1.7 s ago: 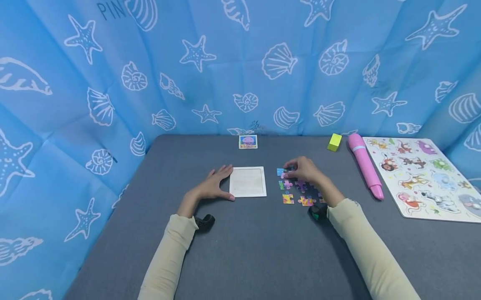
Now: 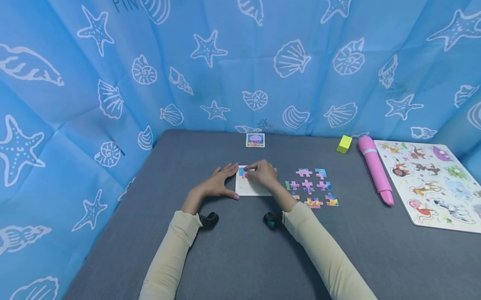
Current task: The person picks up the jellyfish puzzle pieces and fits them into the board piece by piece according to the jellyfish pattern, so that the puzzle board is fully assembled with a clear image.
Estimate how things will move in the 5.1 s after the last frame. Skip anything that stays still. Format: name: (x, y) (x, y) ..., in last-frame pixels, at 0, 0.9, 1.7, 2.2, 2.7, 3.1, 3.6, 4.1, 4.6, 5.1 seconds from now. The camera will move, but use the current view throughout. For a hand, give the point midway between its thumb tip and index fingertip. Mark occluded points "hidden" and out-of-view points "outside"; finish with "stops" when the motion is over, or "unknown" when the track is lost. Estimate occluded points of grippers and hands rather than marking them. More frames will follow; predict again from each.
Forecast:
pink jellyfish-head edge puzzle piece: (304, 172) (304, 172) (304, 172) (305, 173) (293, 160) (262, 168) (255, 171) stops
right hand: (250, 172) (288, 161) (313, 172) (313, 173) (300, 162) (269, 169) (260, 172) (257, 172) (258, 171) (293, 159)

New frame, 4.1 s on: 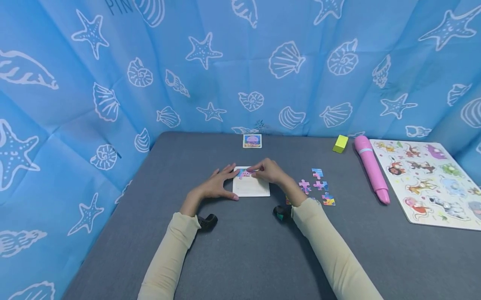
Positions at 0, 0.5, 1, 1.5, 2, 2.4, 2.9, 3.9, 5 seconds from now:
blue corner puzzle piece with pink tab: (317, 172) (317, 172) (317, 172) (317, 172) (318, 173) (318, 173) (302, 165) (261, 172) (261, 173)
right hand: (254, 173) (255, 172) (290, 159) (326, 170) (327, 173) (326, 173) (311, 166) (266, 170) (272, 171)

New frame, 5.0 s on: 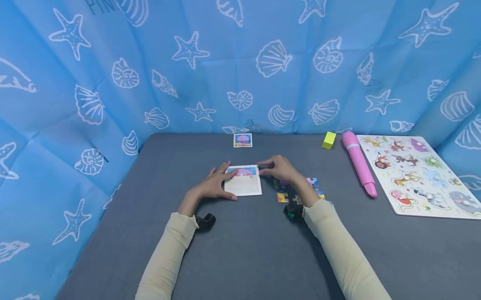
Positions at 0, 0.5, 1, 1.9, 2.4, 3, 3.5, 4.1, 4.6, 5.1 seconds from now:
green and pink edge puzzle piece: (279, 184) (279, 184) (280, 183) (259, 178) (236, 180) stops
left hand: (241, 183) (239, 183) (233, 185) (231, 185) unknown
right hand: (263, 169) (287, 180) (288, 182) (266, 177) (243, 179) (240, 179) (238, 180) (240, 181) (246, 176) (298, 171)

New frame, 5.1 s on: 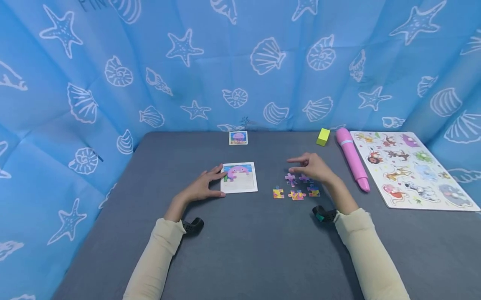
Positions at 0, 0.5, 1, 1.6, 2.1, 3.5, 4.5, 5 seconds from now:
pink and purple center puzzle piece: (290, 179) (290, 179) (290, 179) (288, 174) (249, 176) (238, 177) stops
right hand: (293, 168) (300, 180) (299, 180) (295, 176) (256, 173) (241, 177) (288, 168) (317, 176)

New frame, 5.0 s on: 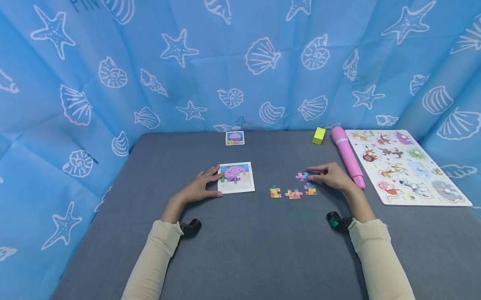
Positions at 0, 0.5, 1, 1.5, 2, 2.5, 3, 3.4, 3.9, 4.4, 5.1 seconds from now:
pink and blue edge puzzle piece: (303, 177) (302, 176) (300, 174) (264, 170) (245, 175) stops
yellow and orange corner puzzle piece: (275, 193) (275, 193) (275, 193) (275, 193) (275, 193) (275, 193) (275, 193) (275, 193) (275, 193) (275, 192) (260, 184)
right hand: (313, 175) (312, 176) (309, 175) (274, 171) (253, 176) (250, 174) (248, 175) (265, 171) (282, 185) (281, 191) (268, 185)

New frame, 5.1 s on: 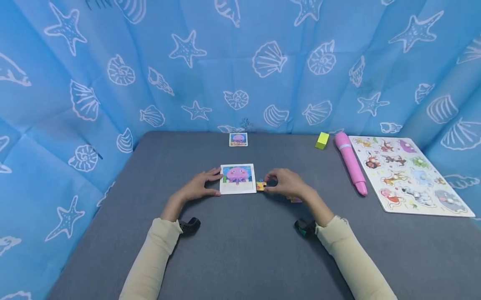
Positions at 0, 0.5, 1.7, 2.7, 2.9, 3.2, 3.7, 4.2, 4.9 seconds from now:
yellow and orange corner puzzle piece: (262, 186) (232, 185) (227, 186) stops
orange and pink edge puzzle piece: (295, 199) (295, 199) (295, 199) (295, 199) (295, 198) (296, 197) (280, 189) (240, 186) (237, 186)
right hand: (270, 188) (240, 186) (233, 185) (300, 190) (300, 194) (303, 197) (289, 189) (250, 185) (241, 186)

